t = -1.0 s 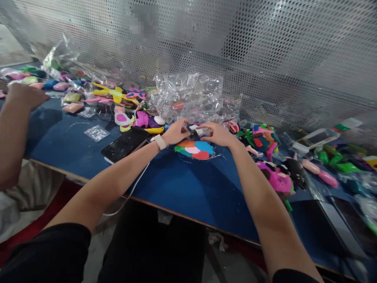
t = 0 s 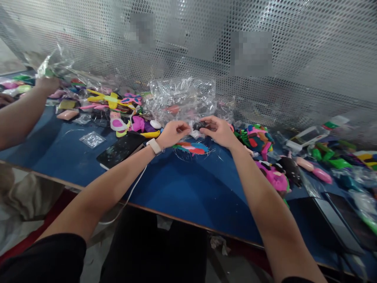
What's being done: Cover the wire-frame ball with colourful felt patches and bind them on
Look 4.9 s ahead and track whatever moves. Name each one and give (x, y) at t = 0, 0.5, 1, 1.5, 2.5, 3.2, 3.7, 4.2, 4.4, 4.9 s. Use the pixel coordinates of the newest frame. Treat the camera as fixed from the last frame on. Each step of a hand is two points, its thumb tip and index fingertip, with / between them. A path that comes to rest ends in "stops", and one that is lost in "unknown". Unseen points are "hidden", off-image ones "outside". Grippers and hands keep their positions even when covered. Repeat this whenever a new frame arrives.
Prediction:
small clear bag of black clay: (198, 126) (194, 125) (193, 127) (192, 126) (192, 124) (190, 122) (192, 126) (193, 125) (193, 126) (185, 122)
black clay patch: hidden hidden hidden hidden hidden hidden hidden hidden (206, 126) (255, 109)
left hand: (189, 130)/(189, 132) (191, 128)/(189, 131) (193, 131)/(190, 135) (190, 132)/(188, 135) (192, 129)/(192, 117) (191, 127)/(190, 118) (193, 128)/(191, 123) (192, 127)/(190, 122) (193, 129)/(193, 123) (182, 126)/(188, 120)
right hand: (197, 130)/(199, 122) (192, 128)/(197, 128) (192, 130)/(191, 132) (194, 130)/(194, 134) (201, 127)/(209, 121) (192, 130)/(194, 122) (197, 126)/(196, 126) (201, 124)/(201, 123) (196, 129)/(198, 128) (239, 101)/(239, 108)

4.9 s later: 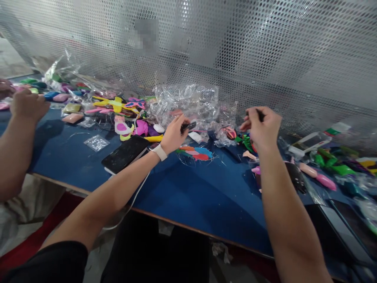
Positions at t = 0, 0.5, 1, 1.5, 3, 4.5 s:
round wire frame with colourful patches: (196, 154) (196, 154) (199, 160) (192, 168) (198, 155) hidden
small clear bag of black clay: (188, 127) (184, 136) hidden hidden hidden hidden
black clay patch: (260, 116) (247, 133) (236, 150) (224, 167) (221, 152) hidden
left hand: (186, 130)/(192, 125) (181, 138)/(188, 137) (203, 160)/(206, 143) (204, 153)/(202, 150) (202, 143)/(197, 142) unknown
right hand: (243, 107)/(243, 114) (226, 112)/(223, 131) (217, 131)/(216, 137) (208, 165)/(212, 168) (219, 149)/(214, 151) (228, 155)/(218, 146)

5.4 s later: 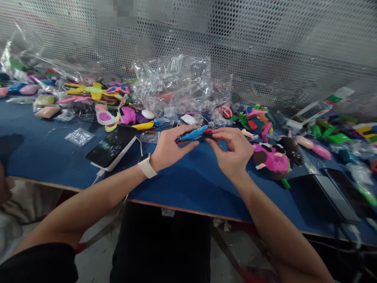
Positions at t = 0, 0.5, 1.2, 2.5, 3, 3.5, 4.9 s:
round wire frame with colourful patches: (194, 135) (196, 137) (196, 142) (197, 141) (197, 142) (196, 144) (193, 142)
black clay patch: (208, 134) (210, 134) (213, 141) (210, 139) (213, 139) (214, 141) (205, 142)
left hand: (197, 141)/(199, 128) (199, 144)/(202, 131) (198, 144)/(202, 138) (200, 144)/(201, 137) (201, 143)/(199, 138) stops
right hand: (209, 137)/(211, 137) (211, 136)/(211, 130) (206, 141)/(209, 141) (211, 135)/(208, 139) (207, 139)/(208, 141) (206, 143)/(206, 143) (207, 144)/(199, 141)

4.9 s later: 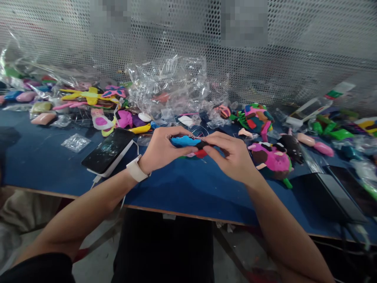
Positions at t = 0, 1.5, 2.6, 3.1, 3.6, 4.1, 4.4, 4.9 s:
round wire frame with colourful patches: (190, 145) (191, 146) (190, 145) (190, 143) (193, 143) (195, 148) (182, 177) (180, 178)
black clay patch: (201, 145) (201, 143) (203, 142) (204, 141) (207, 141) (210, 148) hidden hidden
left hand: (200, 149)/(194, 141) (202, 145)/(196, 145) (198, 137)/(192, 138) (198, 143)/(191, 140) (198, 156)/(192, 143) (192, 154)/(196, 142) (162, 212)/(178, 198) (170, 186)/(176, 158)
right hand: (204, 146)/(195, 144) (201, 142)/(200, 143) (201, 144)/(201, 135) (197, 146)/(200, 135) (197, 147)/(201, 135) (200, 153)/(201, 143) (204, 209)/(195, 194) (187, 197)/(177, 157)

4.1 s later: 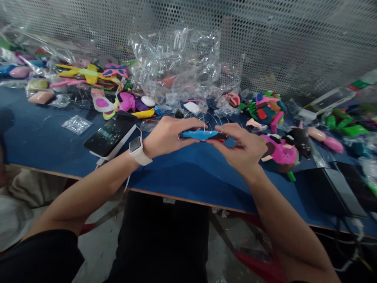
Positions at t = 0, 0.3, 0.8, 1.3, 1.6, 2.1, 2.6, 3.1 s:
round wire frame with colourful patches: (202, 135) (185, 165) stops
left hand: (199, 141)/(204, 128) (165, 196)/(182, 184) (174, 172)/(181, 145) (166, 172)/(171, 162) (167, 177)/(172, 162) (165, 184)/(178, 160) (170, 184)/(185, 163) (172, 183)/(186, 163)
right hand: (207, 141)/(210, 129) (206, 196)/(199, 181) (191, 184)/(183, 144) (197, 174)/(179, 144) (197, 164)/(191, 139) (207, 179)/(196, 159) (199, 182)/(184, 160) (199, 166)/(185, 157)

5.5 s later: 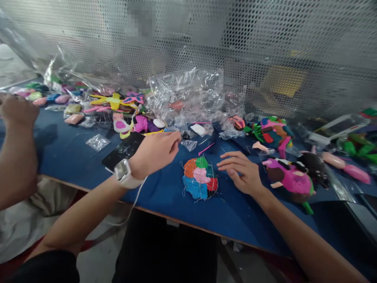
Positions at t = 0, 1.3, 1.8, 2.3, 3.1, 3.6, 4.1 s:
small clear bag of blue clay: (170, 130) (191, 123) (200, 132) (199, 132) (199, 128) (198, 129) (194, 139)
left hand: (175, 143)/(179, 144) (190, 122)/(187, 121) (197, 136)/(196, 134) (198, 139)/(198, 136) (194, 132)/(192, 129) (191, 129)/(192, 125) (193, 125)/(190, 127)
right hand: (225, 168)/(218, 171) (195, 122)/(198, 124) (197, 127)/(201, 131) (191, 136)/(201, 140) (198, 134)/(204, 127) (199, 136)/(199, 131) (198, 144)/(196, 134)

